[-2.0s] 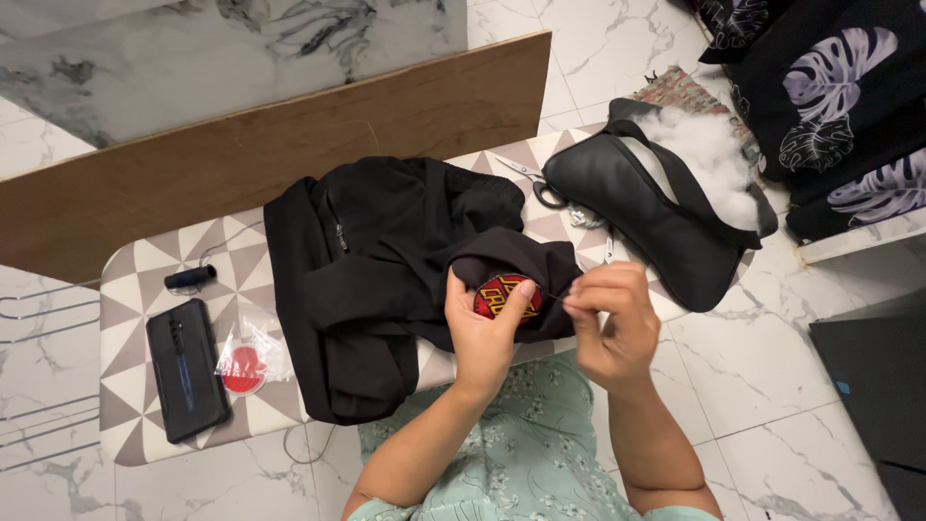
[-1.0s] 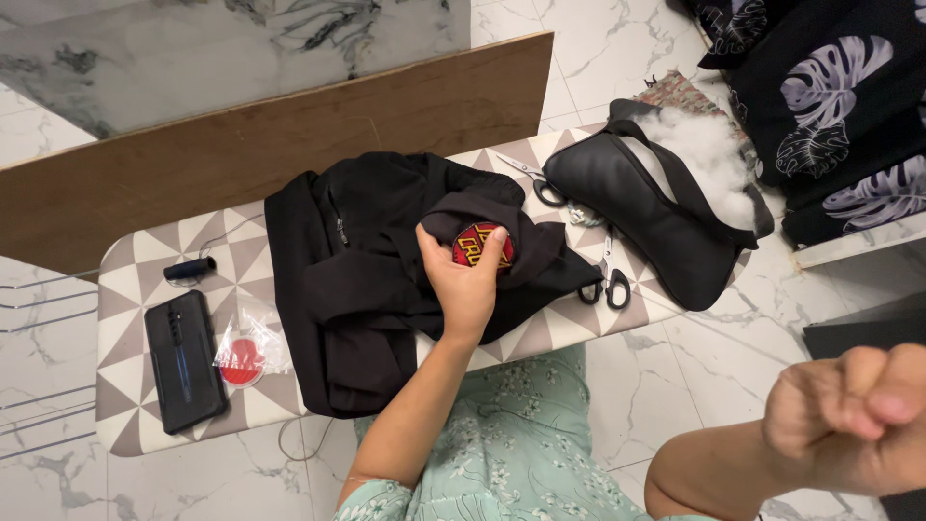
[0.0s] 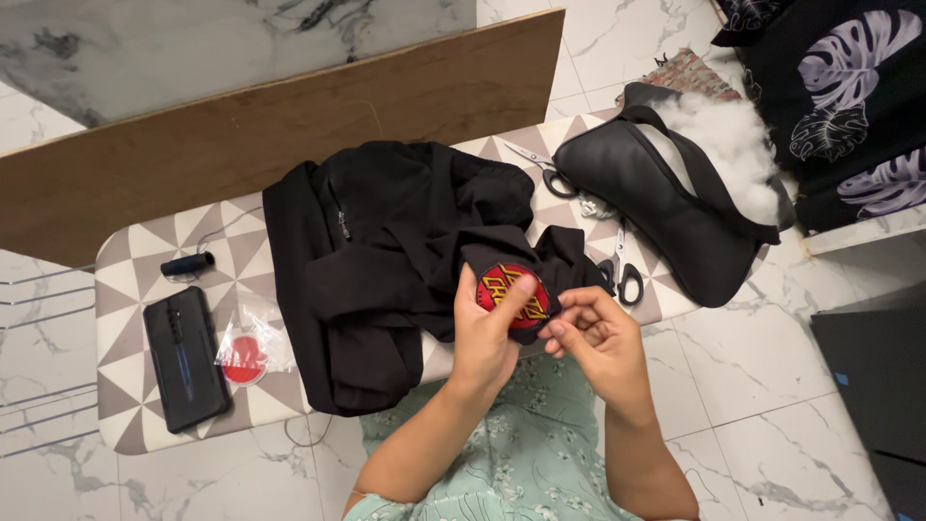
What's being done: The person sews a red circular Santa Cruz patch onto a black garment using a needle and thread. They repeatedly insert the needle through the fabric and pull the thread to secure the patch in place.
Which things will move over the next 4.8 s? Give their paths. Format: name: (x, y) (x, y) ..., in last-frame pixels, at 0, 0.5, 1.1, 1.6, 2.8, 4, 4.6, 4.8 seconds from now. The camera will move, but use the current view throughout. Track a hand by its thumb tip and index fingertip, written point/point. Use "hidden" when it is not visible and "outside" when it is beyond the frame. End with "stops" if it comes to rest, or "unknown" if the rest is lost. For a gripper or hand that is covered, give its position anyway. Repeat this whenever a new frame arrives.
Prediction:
red round Santa Cruz patch: (512, 297) (517, 302) (522, 314) (524, 319) (528, 325) (548, 301) (508, 283) (523, 312)
sewing needle with black thread: (547, 330) (559, 321) (590, 318) (568, 319) (569, 325) (567, 359) (571, 355) (575, 346)
left hand: (529, 281)/(509, 256) (535, 286)/(508, 257) (539, 295)/(507, 266) (540, 301)/(508, 271) (549, 312)/(502, 264) (509, 295)/(529, 251) (505, 289)/(486, 245) (520, 311)/(507, 283)
right hand: (555, 323)/(557, 301) (574, 321)/(574, 314) (602, 310)/(599, 300) (570, 329)/(574, 309) (584, 339)/(585, 320) (586, 353)/(583, 348) (591, 354)/(586, 347) (587, 341)/(585, 337)

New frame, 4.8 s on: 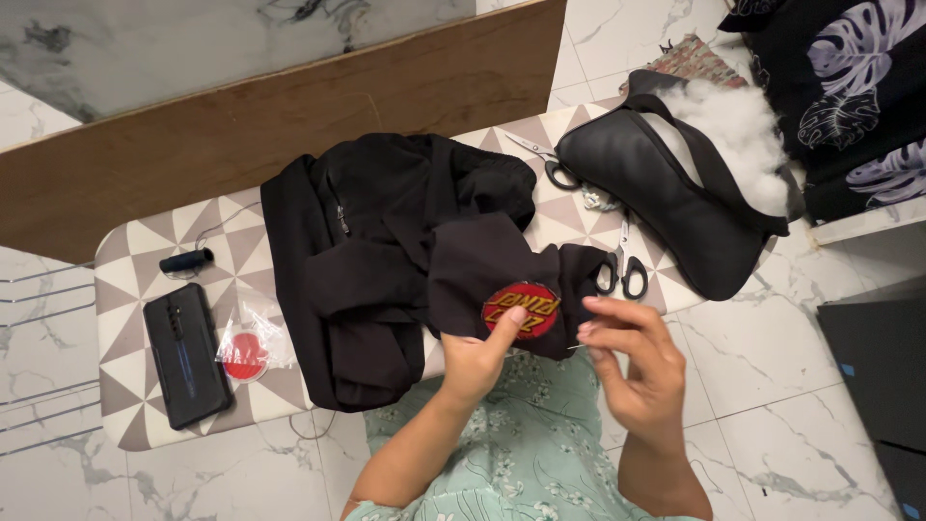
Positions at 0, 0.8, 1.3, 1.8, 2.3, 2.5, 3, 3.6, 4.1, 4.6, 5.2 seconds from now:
red round Santa Cruz patch: (521, 311) (526, 324) (531, 328) (533, 331) (528, 330) (529, 332) (531, 326) (536, 326) (548, 306) (558, 287) (571, 273)
sewing needle with black thread: (574, 346) (547, 322) (549, 319) (550, 318) (550, 313) (551, 312) (552, 307) (555, 306) hidden hidden hidden
left hand: (518, 310)/(504, 281) (529, 314)/(513, 293) (532, 318)/(522, 300) (538, 319)/(529, 304) (541, 318)/(537, 308) (544, 319)/(544, 307) (544, 312)/(540, 302) (548, 313)/(544, 302) (534, 286)/(527, 274) (540, 270)/(531, 253) (535, 274)/(523, 247)
right hand: (586, 341)/(584, 338) (560, 326)/(559, 316) (564, 330)/(562, 311) (565, 330)/(563, 311) (567, 329)/(563, 309) (569, 330)/(564, 309) (562, 318)/(567, 306) (559, 310)/(573, 303) (518, 377)/(515, 363) (581, 312)/(582, 285) (590, 291)/(610, 260)

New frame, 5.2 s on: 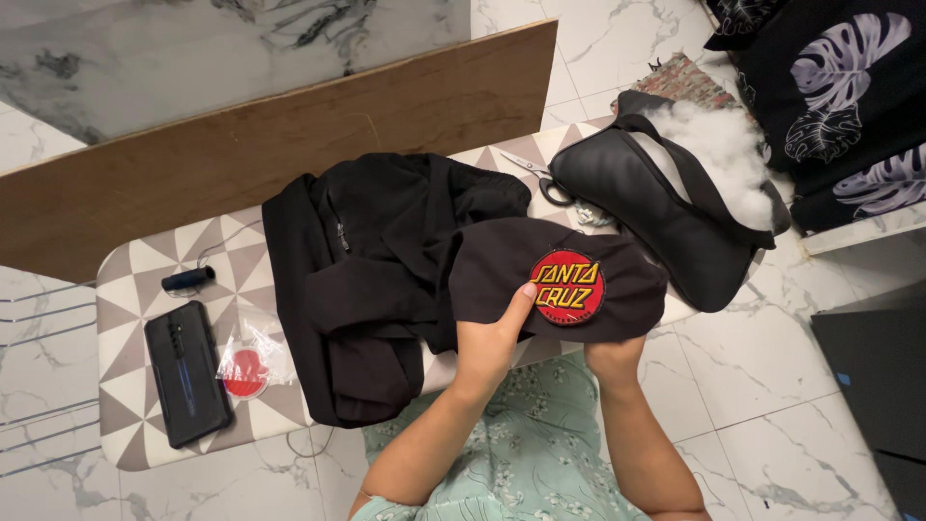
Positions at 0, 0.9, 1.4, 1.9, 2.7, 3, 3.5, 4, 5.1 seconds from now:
red round Santa Cruz patch: (566, 287) (557, 310) (562, 314) (554, 317) (532, 269) (527, 256) (528, 254) (538, 273) (527, 254)
sewing needle with black thread: hidden hidden hidden hidden (581, 329) (663, 365) (764, 427) (744, 420) (650, 395)
left hand: (532, 288)/(519, 262) (544, 288)/(531, 268) (549, 292)/(536, 268) (544, 289)/(535, 269) (509, 246)/(498, 228) (504, 233)/(494, 222) (506, 230)/(496, 219) (523, 246)/(512, 225) (503, 241)/(499, 228)
right hand: (586, 304)/(604, 274) (537, 315)/(562, 274) (540, 322)/(565, 274) (544, 313)/(562, 280) (587, 330)/(591, 320) (699, 393)/(703, 394) (825, 437)/(807, 440) (808, 431)/(793, 430) (660, 396)/(663, 391)

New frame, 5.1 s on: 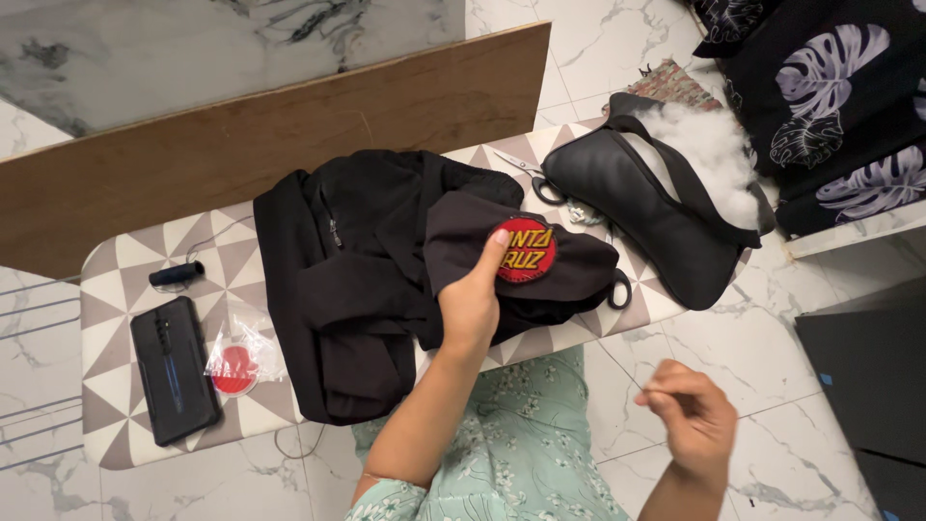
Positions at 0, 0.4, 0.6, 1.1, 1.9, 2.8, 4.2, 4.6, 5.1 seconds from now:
red round Santa Cruz patch: (522, 250) (541, 275) (550, 288) (573, 313) (560, 291) (575, 300) hidden hidden hidden
sewing needle with black thread: (641, 391) (548, 331) hidden hidden hidden hidden (566, 308) stops
left hand: (500, 237)/(495, 225) (522, 258)/(514, 243) (530, 267)/(522, 251) (555, 287)/(549, 273) (539, 265)/(529, 244) (533, 311)/(546, 288) (545, 302)/(549, 265) stops
right hand: (650, 392)/(654, 387) (555, 343)/(549, 330) (559, 322)/(557, 309) (557, 301)/(572, 277) (566, 317)/(569, 286) (594, 335)/(598, 309) (579, 318)/(584, 307) stops

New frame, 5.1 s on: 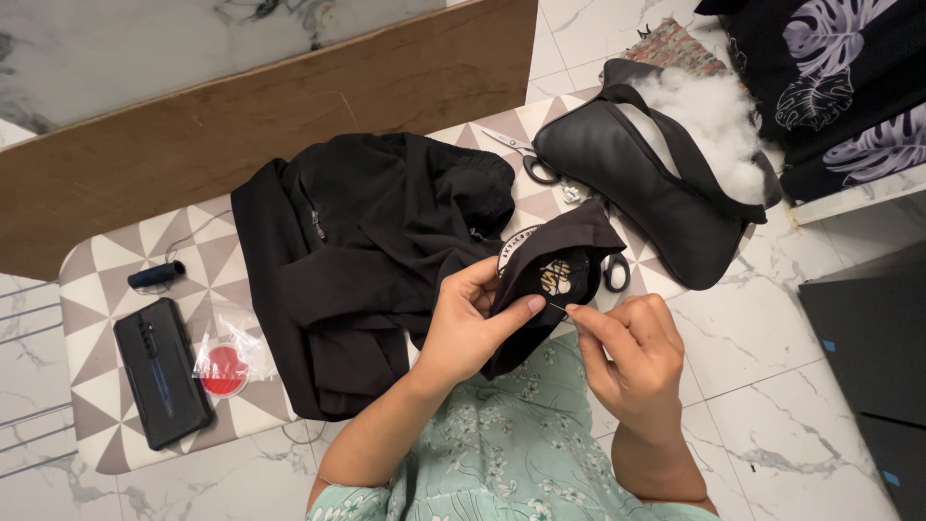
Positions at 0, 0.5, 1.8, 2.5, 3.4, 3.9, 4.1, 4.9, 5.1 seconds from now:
red round Santa Cruz patch: hidden (578, 298) (599, 391) (601, 389) (603, 386) (590, 376) (595, 373) (563, 376) (566, 372)
sewing needle with black thread: (558, 307) hidden hidden hidden hidden hidden hidden (555, 337) (567, 332)
left hand: (539, 303)/(541, 267) (527, 321)/(542, 293) (557, 391)/(547, 392) (560, 387)/(551, 389) (560, 391)/(554, 384) (550, 378)/(544, 379) (550, 373)/(546, 372) (541, 369)/(539, 360) (542, 368)/(541, 363)

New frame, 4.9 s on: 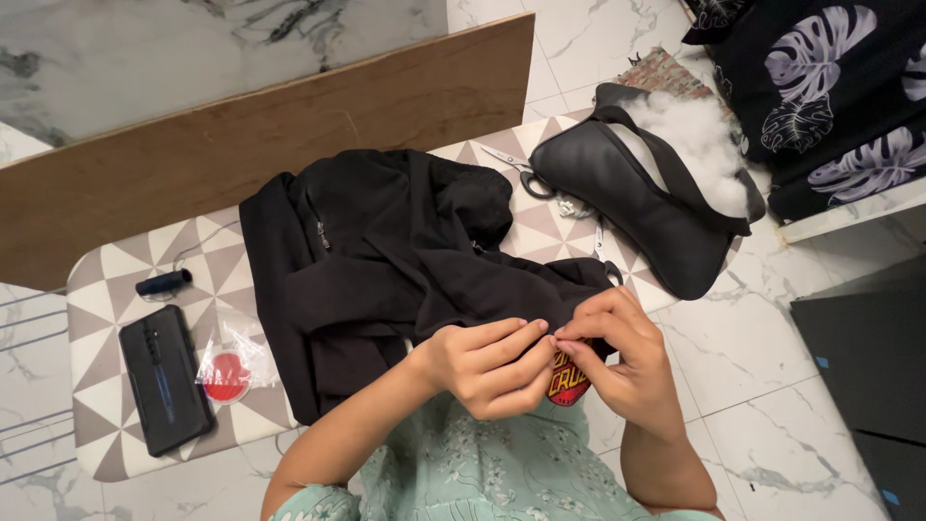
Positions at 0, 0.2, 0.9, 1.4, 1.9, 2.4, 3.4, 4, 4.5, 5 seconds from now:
red round Santa Cruz patch: (566, 375) (569, 372) (566, 371) (562, 365) (555, 368) (553, 374) (556, 394) (553, 394) (554, 404) (559, 413)
sewing needle with black thread: (557, 340) (569, 335) (562, 333) (721, 288) (894, 254) (640, 329) (557, 361) (553, 359) stops
left hand: (545, 369)/(543, 360) (546, 369)/(545, 363) (549, 366)/(543, 361) (542, 350)/(538, 354) (535, 354)/(532, 355) (536, 375)/(528, 369) (532, 390)/(524, 384) (530, 386)/(525, 378) (528, 388)/(527, 377) (516, 401)/(513, 390)
right hand: (564, 342)/(569, 332) (576, 331)/(584, 328) (574, 327)/(581, 328) (800, 278)/(779, 287) outside (667, 328)/(671, 325) (595, 375)/(574, 353) (589, 374)/(569, 351) (597, 370)/(564, 350) (587, 367)/(563, 364)

